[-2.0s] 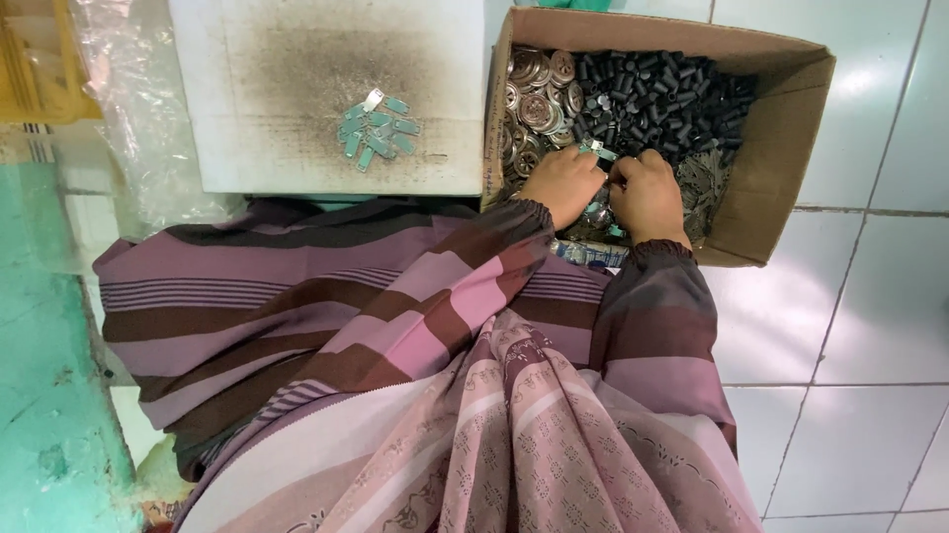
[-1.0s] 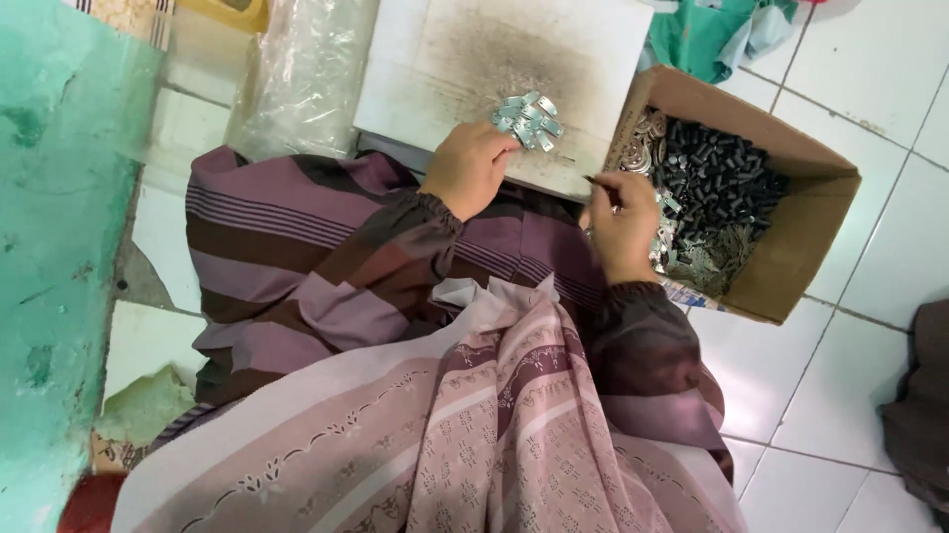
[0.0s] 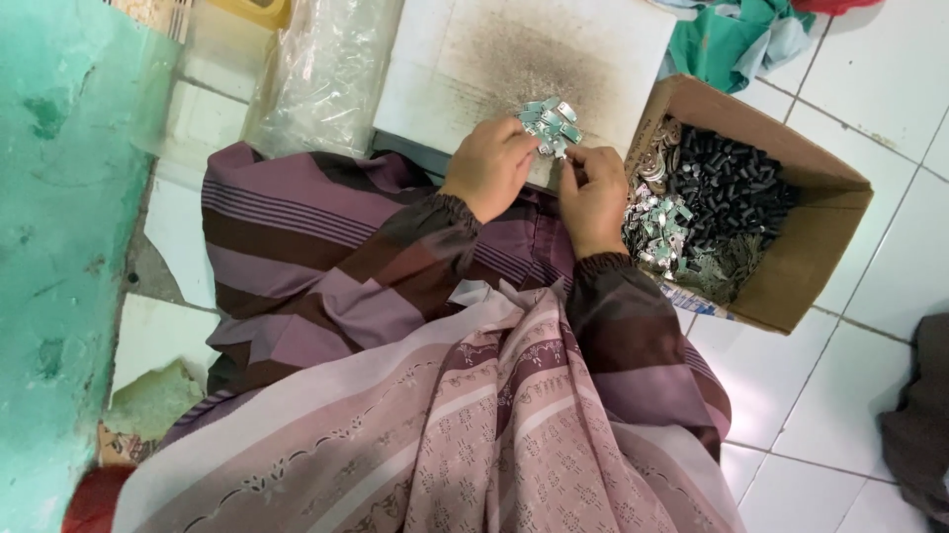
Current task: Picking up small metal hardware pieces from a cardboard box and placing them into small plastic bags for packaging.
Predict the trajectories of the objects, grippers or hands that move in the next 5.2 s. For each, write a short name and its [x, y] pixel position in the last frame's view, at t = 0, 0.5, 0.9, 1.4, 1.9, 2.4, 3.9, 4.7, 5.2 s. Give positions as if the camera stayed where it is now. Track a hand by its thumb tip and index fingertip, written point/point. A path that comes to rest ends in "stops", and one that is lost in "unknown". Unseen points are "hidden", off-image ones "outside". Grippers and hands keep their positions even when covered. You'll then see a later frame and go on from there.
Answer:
small flat metal plate: hidden hidden hidden hidden [672, 209] [577, 153] hidden hidden hidden
left hand: [536, 149]/[532, 141] [642, 245]/[637, 242] [666, 227]/[658, 232] [653, 217]/[645, 225] [661, 230]/[665, 227] [565, 156]/[582, 150] [434, 230]/[429, 212] [320, 80]/[308, 61] [321, 55]/[320, 58]
right hand: [566, 158]/[568, 149] [707, 261]/[714, 251] [682, 232]/[684, 221] [673, 227]/[680, 217] [686, 221]/[687, 218] [660, 186]/[659, 181] [471, 201]/[462, 196] [357, 101]/[362, 89] [357, 95]/[361, 94]

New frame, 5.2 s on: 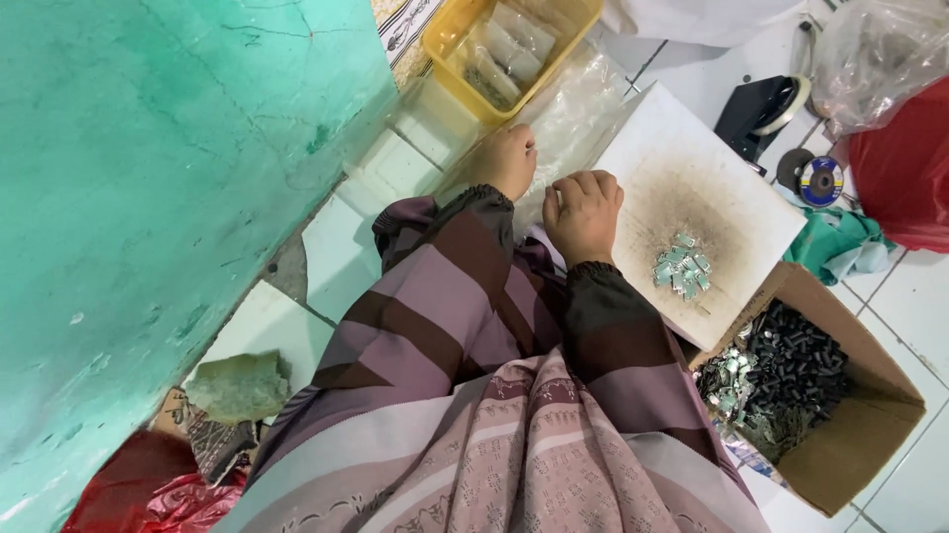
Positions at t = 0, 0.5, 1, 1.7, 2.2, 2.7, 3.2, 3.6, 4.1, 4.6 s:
small clear plastic bag: hidden [557, 281] [720, 449] [727, 454] [727, 496] [702, 519] [665, 453] [660, 376] [649, 381] [660, 386]
left hand: [531, 148]/[527, 148] [580, 231]/[582, 229] [653, 407]/[657, 409] [647, 411]/[645, 413] [691, 494]/[734, 482] [662, 500]/[678, 508] [655, 431]/[684, 416] [653, 408]/[678, 391] [637, 374]/[674, 364] [638, 365]/[680, 362]
right hand: [552, 189]/[556, 189] [566, 326]/[570, 315] [802, 467]/[865, 475] [822, 489]/[835, 492] [786, 517]/[782, 520] [690, 513]/[696, 515] [640, 485]/[647, 482] [647, 441]/[662, 449] [670, 411]/[674, 405] [703, 285]/[711, 277]

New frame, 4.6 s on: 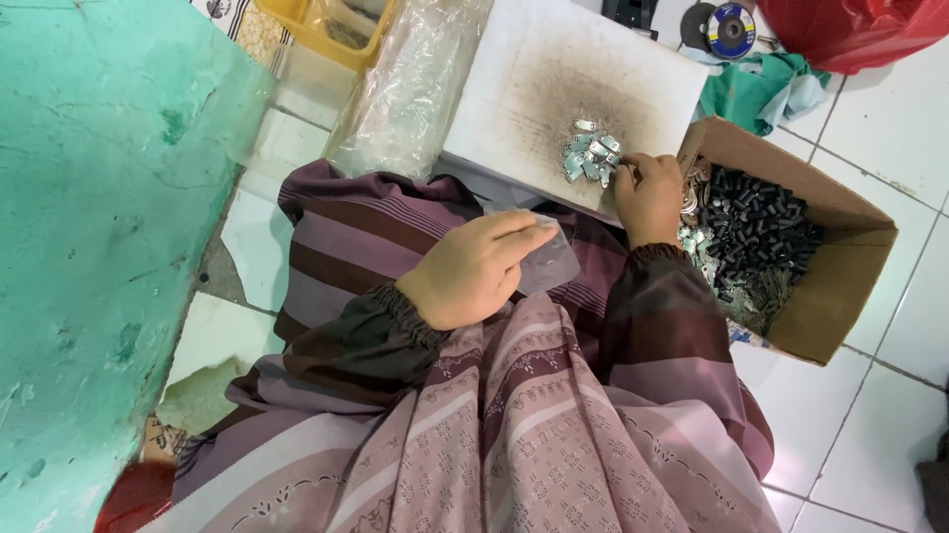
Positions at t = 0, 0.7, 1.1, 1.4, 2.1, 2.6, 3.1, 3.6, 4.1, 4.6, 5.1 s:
small clear plastic bag: [546, 259] [548, 255] [571, 263] [563, 249] [555, 255] [562, 260] [568, 265] [559, 256] [593, 145] [592, 136] [589, 143]
small flat metal plate: hidden hidden hidden hidden hidden hidden hidden [597, 166] [639, 148] hidden hidden
left hand: [520, 246]/[556, 229] [528, 244]/[559, 227] [534, 244]/[576, 227] [522, 229]/[567, 213] [517, 236]/[558, 221] [534, 243]/[570, 229] [530, 245]/[574, 232] [521, 234]/[561, 220] [549, 134]/[592, 91] [544, 123]/[574, 80] [545, 141]/[584, 100]
right hand: [623, 170]/[629, 159] [583, 252]/[568, 250] [646, 175]/[645, 167] [606, 182]/[617, 169] [618, 183]/[623, 181] [597, 245]/[588, 237] [613, 171]/[612, 164] [592, 175]/[599, 172] [646, 146]/[651, 150] [686, 126]/[683, 120] [627, 146]/[636, 157]

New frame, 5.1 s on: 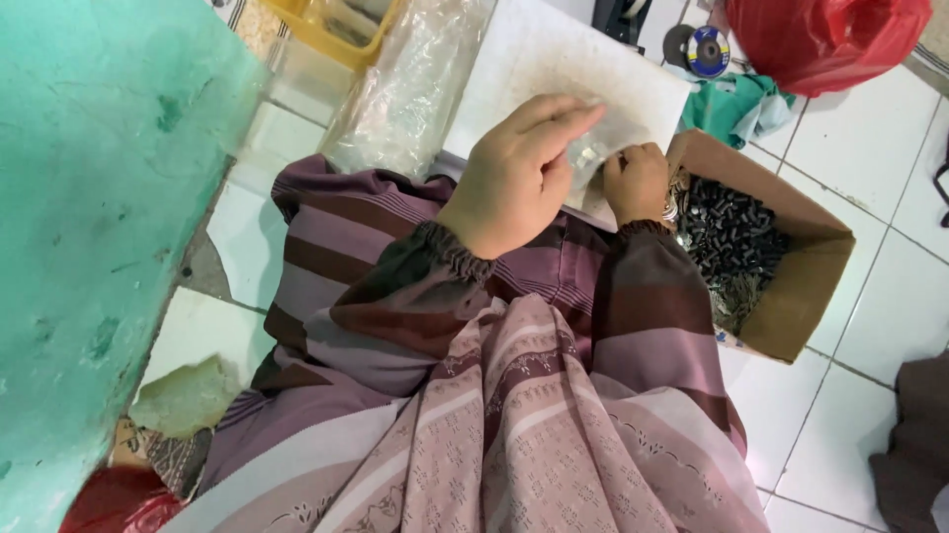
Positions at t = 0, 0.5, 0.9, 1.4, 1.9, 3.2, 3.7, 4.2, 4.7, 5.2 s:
small clear plastic bag: [599, 145] [602, 155] [599, 166] [591, 171] [600, 159] [600, 170] [630, 159] [610, 151] [605, 159] [602, 159]
small flat metal plate: hidden hidden [620, 156] [596, 172] hidden hidden hidden hidden hidden hidden
left hand: [556, 142]/[597, 105] [557, 152]/[608, 121] [563, 165]/[608, 140] [562, 163]/[605, 140] [556, 153]/[597, 117] [567, 167]/[605, 142] [595, 164]/[627, 124] [565, 153]/[606, 116] [560, 160]/[601, 126] [555, 158]/[597, 122]
right hand: [617, 155]/[624, 166] [619, 149]/[624, 149] [644, 153]/[641, 152] [620, 165]/[613, 162] [613, 168]/[619, 174] [631, 171]/[627, 172] [697, 163]/[691, 155] [576, 172]/[582, 175] [571, 169]/[583, 145] [564, 180]/[573, 149]

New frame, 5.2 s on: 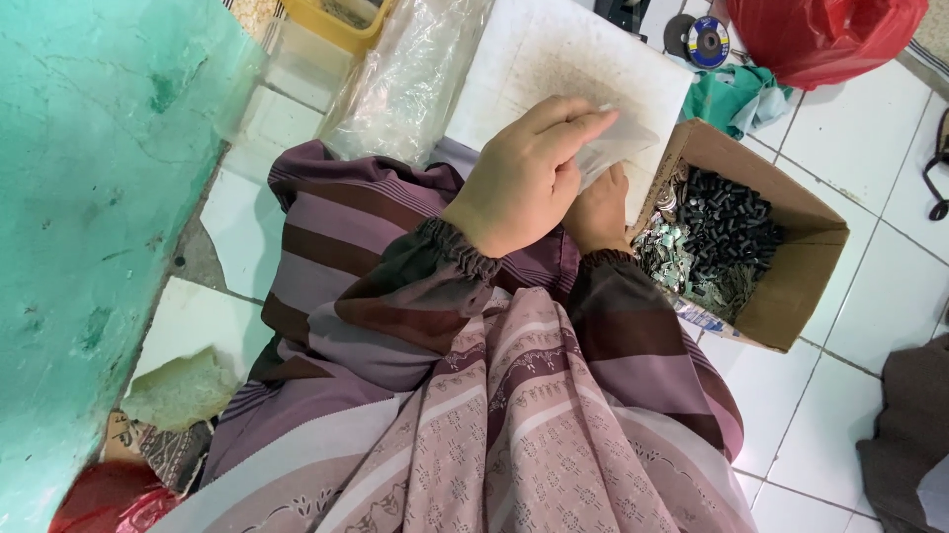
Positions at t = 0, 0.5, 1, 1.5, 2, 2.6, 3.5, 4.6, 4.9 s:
small clear plastic bag: [614, 145] [610, 150] [609, 158] [616, 159] [610, 157] [603, 157] [607, 154] [587, 150] [581, 147]
left hand: [565, 145]/[610, 107] [568, 150]/[610, 123] [573, 155]/[618, 131] [569, 160]/[615, 122] [564, 151]/[611, 129] [562, 156]/[609, 129] [573, 153]/[617, 129] [548, 146]/[592, 127] [543, 147]/[587, 126]
right hand: [566, 171]/[576, 139] [684, 182]/[695, 159] [643, 151]/[642, 134] [572, 183]/[573, 176] [557, 180]/[559, 160] [666, 180]/[668, 176] [692, 146]/[687, 131] [603, 152]/[597, 155] [602, 144]/[596, 144]

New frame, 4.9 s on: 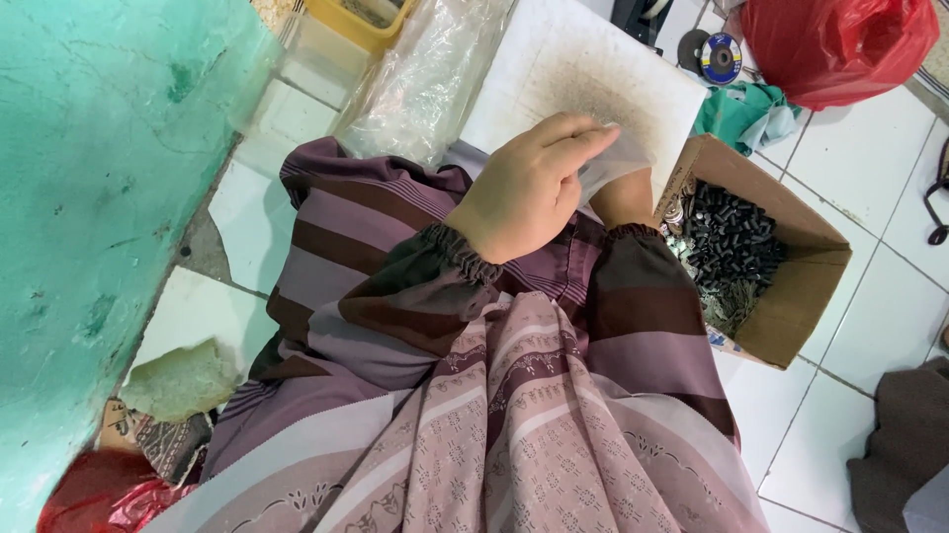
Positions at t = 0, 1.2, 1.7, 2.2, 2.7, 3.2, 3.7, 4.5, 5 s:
small clear plastic bag: [611, 157] [612, 178] [649, 166] [626, 159] [620, 163] [629, 181] [613, 185] [631, 175] [610, 160]
few small flat metal plates: hidden hidden hidden hidden hidden [713, 166] [625, 179] hidden hidden
left hand: [572, 154]/[618, 136] [588, 175]/[631, 153] [612, 163]/[654, 133] [577, 153]/[630, 130] [580, 156]/[625, 135] [587, 179]/[635, 158] [592, 182]/[633, 157] [583, 177]/[636, 145] [556, 158]/[608, 124]
right hand: [620, 153]/[613, 152] [623, 172]/[643, 162] [676, 146]/[675, 151] [601, 161]/[608, 146] [602, 164]/[603, 156] [717, 188]/[720, 168] [653, 180]/[631, 182] [589, 210]/[599, 202] [617, 147]/[618, 149]

